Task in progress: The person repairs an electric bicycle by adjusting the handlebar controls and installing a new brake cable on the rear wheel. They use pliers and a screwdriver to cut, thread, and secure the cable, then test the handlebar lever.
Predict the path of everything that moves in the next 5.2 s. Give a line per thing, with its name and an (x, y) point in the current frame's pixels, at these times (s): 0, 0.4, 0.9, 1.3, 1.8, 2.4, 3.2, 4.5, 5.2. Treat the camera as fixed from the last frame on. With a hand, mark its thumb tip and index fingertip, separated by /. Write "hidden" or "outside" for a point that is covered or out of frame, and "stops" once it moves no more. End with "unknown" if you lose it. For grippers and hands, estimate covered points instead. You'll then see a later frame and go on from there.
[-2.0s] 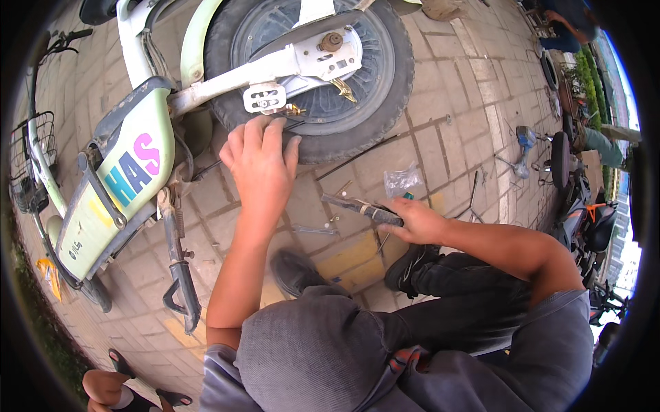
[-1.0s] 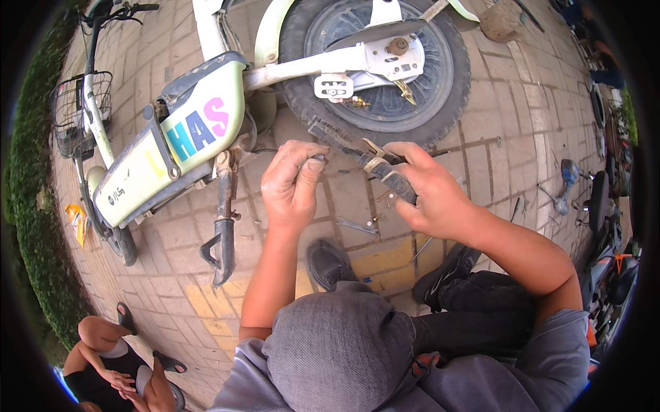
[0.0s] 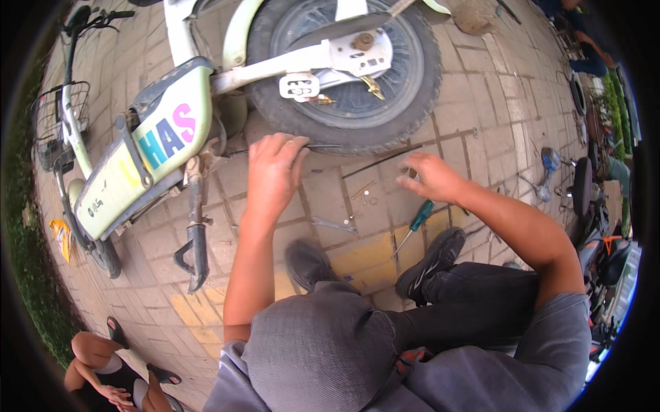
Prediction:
black-handled locking pliers: (459, 188) (467, 190) (480, 192) hidden hidden hidden hidden hidden hidden
small cutting pliers: (463, 182) (472, 183) (487, 184) hidden hidden hidden hidden hidden hidden
long black brake cable housing: (239, 152) (273, 144) hidden hidden hidden hidden hidden hidden hidden
left hand: (308, 156)/(308, 143) (315, 188)/(312, 167) (233, 379)/(234, 372) (121, 357)/(131, 355) unknown
right hand: (406, 183)/(408, 168) (446, 250)/(446, 223) (413, 262)/(418, 250) (144, 107)/(234, 80) unknown

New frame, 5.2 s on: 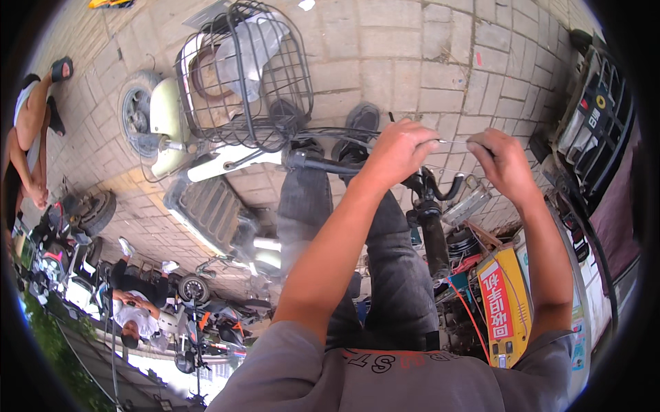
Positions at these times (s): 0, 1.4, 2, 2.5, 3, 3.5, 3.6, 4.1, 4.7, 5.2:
thin silver brake wire: (456, 142) (457, 143) (465, 151) (450, 150) (449, 159) (450, 156) (442, 152) (450, 156) (431, 145) (410, 139)
left hand: (434, 145)/(435, 136) (448, 155)/(445, 155) (447, 157)/(442, 157) (442, 159)/(438, 158) (433, 163)/(437, 156) (433, 156)/(437, 151) (430, 155)/(435, 149) (427, 153)/(431, 149) (413, 141)/(418, 135) (395, 129)/(402, 126)
right hand: (470, 150)/(470, 147) (467, 147)/(472, 149) (473, 155)/(477, 157) (459, 159)/(464, 161) (458, 166)/(464, 167) (462, 164)/(464, 162) (452, 161)/(454, 159) (455, 165)/(453, 162) (432, 154)/(430, 154) (415, 151)/(414, 153)

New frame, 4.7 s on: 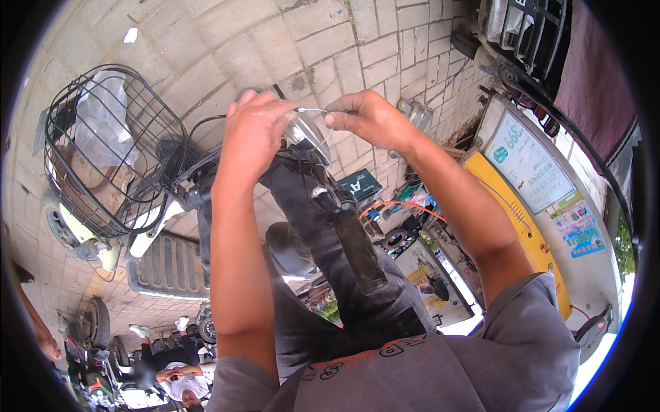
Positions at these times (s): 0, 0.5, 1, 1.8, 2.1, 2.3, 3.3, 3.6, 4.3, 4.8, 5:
thin silver brake wire: (316, 110) (287, 118) (303, 125) (293, 126) (282, 132) (284, 135) (300, 142) hidden hidden hidden hidden
left hand: (289, 119)/(293, 109) (261, 119)/(268, 109) (288, 138)/(297, 128) (284, 131)/(284, 120) (256, 119)/(245, 109) (263, 122)/(251, 113) (285, 141)/(283, 137) (273, 206)/(261, 183) (313, 307)/(316, 301) (266, 334)/(265, 328) (268, 329)/(266, 323)
right hand: (322, 121)/(322, 120) (300, 128)/(303, 129) (307, 128)/(312, 144) (294, 128)/(302, 127) (290, 135)/(302, 142) (293, 138)/(308, 144) (303, 144)/(326, 155) (376, 96)/(382, 123) (451, 319)/(482, 281) unknown

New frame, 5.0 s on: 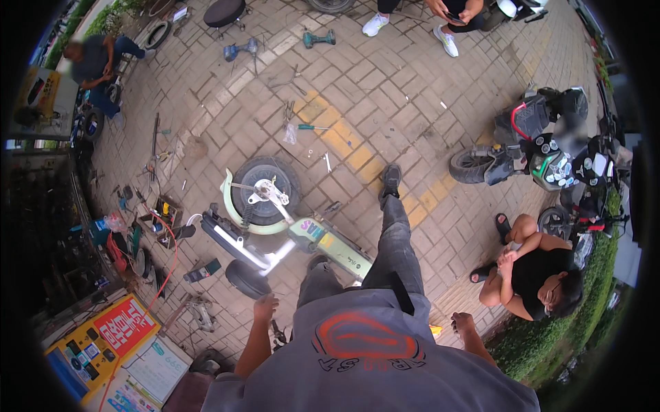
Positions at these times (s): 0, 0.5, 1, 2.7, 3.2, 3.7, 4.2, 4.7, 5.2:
thin silver brake wire: hidden hidden hidden (268, 152) (269, 151) (263, 152) (282, 151) (318, 182) (315, 190)
long black brake cable housing: hidden hidden hidden (301, 200) (301, 200) (296, 197) (312, 197) (323, 199) (324, 200)
left hand: (273, 296)/(275, 298) (336, 295)/(337, 298) (319, 182)/(323, 185) unknown
right hand: (453, 313)/(451, 320) (464, 146)/(467, 154) (350, 90)/(358, 93) (251, 143)/(257, 147) (252, 142)/(257, 146) (245, 133)/(245, 136) (242, 131)/(242, 135) (293, 202)/(300, 204) (288, 198)/(294, 202)

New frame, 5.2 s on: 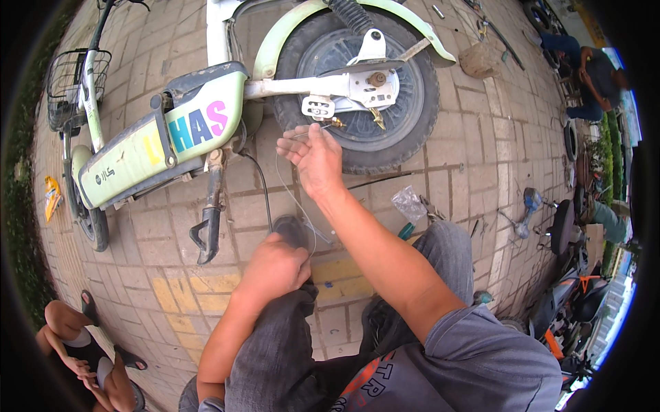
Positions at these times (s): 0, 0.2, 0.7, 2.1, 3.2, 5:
black-handled locking pliers: (429, 211) (429, 211) (429, 211) (429, 211) (429, 211) (368, 172)
thin silver brake wire: (292, 196) (291, 191) (309, 189) (389, 140) (368, 134) (362, 122)
long black brake cable housing: (264, 185) (264, 185) (262, 185) (254, 132) (266, 128) (273, 134)
left hand: (307, 264)/(296, 266) (307, 262)/(295, 266) (307, 263)/(294, 265) (285, 119)/(293, 120) (285, 142)/(303, 145) (360, 226)/(351, 238)
right hand: (318, 123)/(298, 130) (321, 121)/(301, 127) (350, 118)/(337, 120) (473, 170)/(471, 173) (406, 225)/(411, 227) (394, 197)/(397, 190)

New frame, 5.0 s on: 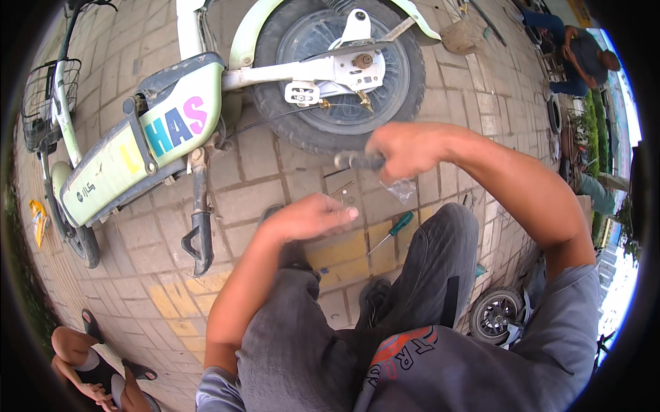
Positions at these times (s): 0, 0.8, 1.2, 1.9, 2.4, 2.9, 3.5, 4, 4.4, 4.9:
black-handled locking pliers: (363, 161) (345, 166) (349, 148) (357, 149) (352, 143) (354, 148) (352, 142) (352, 140) (348, 143) (339, 145)
left hand: (355, 214)/(345, 226) (353, 171)/(347, 172) (346, 131)/(343, 158) (347, 127)/(355, 144) (344, 122)/(347, 135) (333, 126)/(350, 142) (326, 114)/(352, 139) (338, 117)/(343, 135) (351, 138)/(344, 139) (345, 149)/(334, 139)
right hand: (388, 182)/(390, 174) (355, 217)/(360, 210) (345, 188)/(352, 190) (347, 165)/(339, 177) (340, 145)/(332, 159) (350, 166)/(343, 179) (343, 150)/(342, 167) (351, 189)/(331, 191) (343, 194)/(326, 171) (340, 203)/(332, 163)

